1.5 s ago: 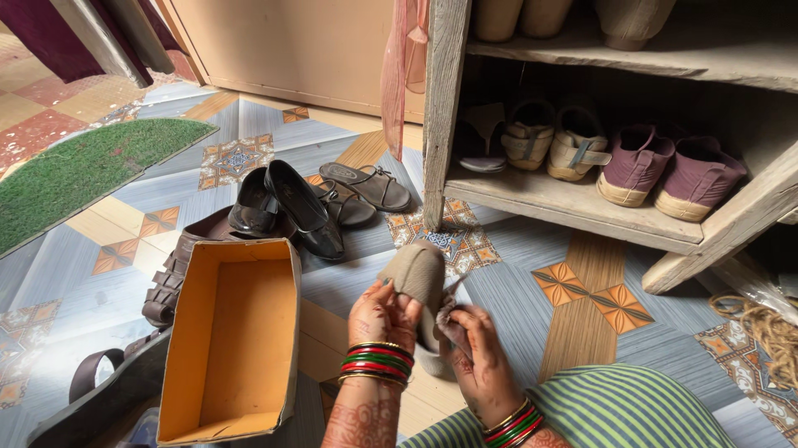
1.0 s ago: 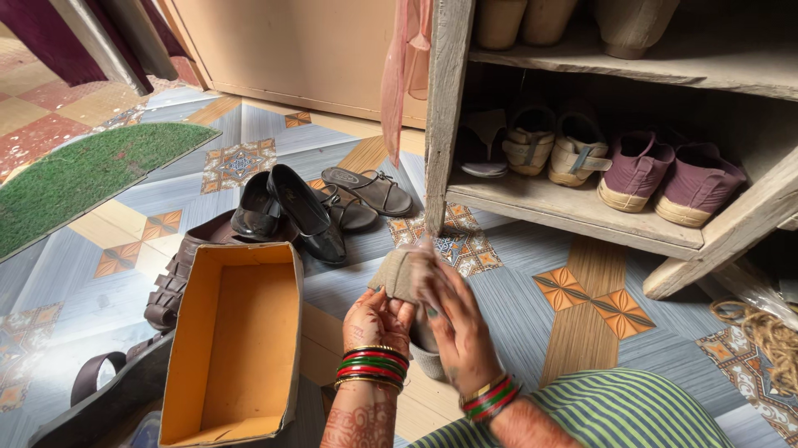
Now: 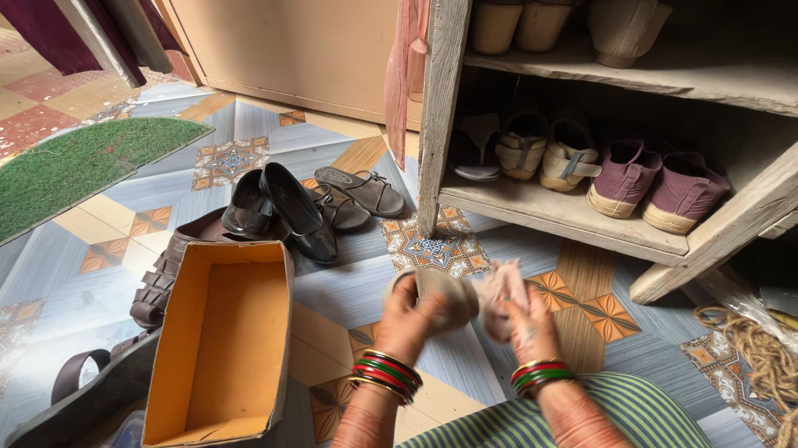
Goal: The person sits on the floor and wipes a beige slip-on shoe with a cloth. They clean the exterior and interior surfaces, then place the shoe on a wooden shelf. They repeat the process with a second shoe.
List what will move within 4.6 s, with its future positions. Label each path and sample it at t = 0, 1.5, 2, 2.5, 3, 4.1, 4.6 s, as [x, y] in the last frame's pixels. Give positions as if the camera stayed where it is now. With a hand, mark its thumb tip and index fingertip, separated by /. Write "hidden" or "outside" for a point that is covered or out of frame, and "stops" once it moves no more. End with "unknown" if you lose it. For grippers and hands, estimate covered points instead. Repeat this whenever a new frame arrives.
beige slip-on shoe: [439, 300] [442, 321] [447, 319] [449, 310] [451, 312] [447, 301] [451, 297]
pale pink cloth: [501, 296] [445, 303] [456, 322] [431, 313] [441, 318] [464, 300] [458, 283]
left hand: [437, 295]/[429, 277] [436, 377]/[436, 353] [441, 372]/[438, 353] [439, 376]/[434, 348] [438, 394]/[419, 337] [435, 383]/[426, 348] [432, 371]/[426, 331]
right hand: [507, 295]/[505, 280] [455, 324]/[455, 288] [469, 302]/[462, 306] [444, 334]/[430, 322] [455, 334]/[436, 312] [434, 319]/[441, 292] [445, 295]/[447, 287]

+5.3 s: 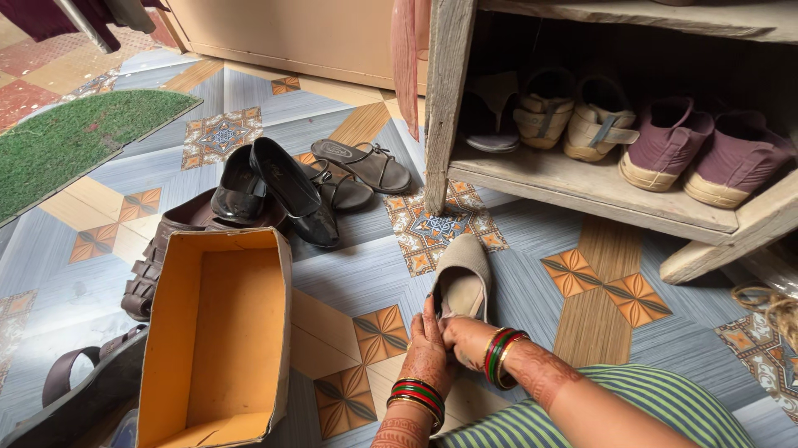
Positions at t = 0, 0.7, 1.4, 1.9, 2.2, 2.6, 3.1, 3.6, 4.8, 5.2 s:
beige slip-on shoe: [463, 291] [461, 303] [461, 302] [464, 292] [461, 291] [461, 287] [459, 284] [465, 286] [487, 301] [479, 315]
pale pink cloth: [446, 324] [462, 294] [443, 295] [490, 276] [476, 279] [482, 276] [477, 267] [465, 299] [485, 314] [411, 297]
left hand: [455, 361]/[422, 296] [458, 382]/[419, 301] [461, 382]/[418, 300] [466, 380]/[436, 301] [462, 378]/[433, 300] [459, 379]/[432, 307] [453, 367]/[429, 305] [451, 361]/[426, 302] [491, 360]/[451, 282] [414, 317]/[400, 285]
right hand: [459, 355]/[439, 352] [472, 264]/[458, 255] [463, 300]/[453, 290] [451, 301]/[455, 280] [464, 311]/[463, 292] [450, 295]/[454, 269] [446, 288]/[452, 272] [458, 345]/[443, 345] [487, 306]/[472, 291] [473, 356]/[463, 330]

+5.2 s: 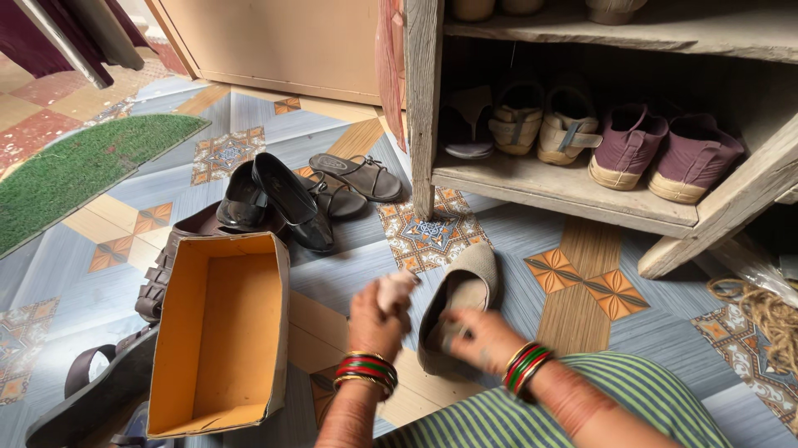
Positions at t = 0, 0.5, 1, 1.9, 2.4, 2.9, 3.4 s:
beige slip-on shoe: [458, 306] [454, 284] [437, 289] [509, 244] [661, 150] outside outside
pale pink cloth: [395, 291] [386, 305] [384, 287] [420, 286] stops
left hand: [397, 309]/[384, 281] [391, 327]/[379, 304] [404, 306]/[406, 305] [509, 310]/[490, 251] [669, 246]/[609, 168] outside outside
right hand: [452, 343]/[443, 321] [458, 308]/[450, 291] [458, 326]/[451, 320] [511, 297]/[498, 268] [687, 189]/[721, 117] outside outside

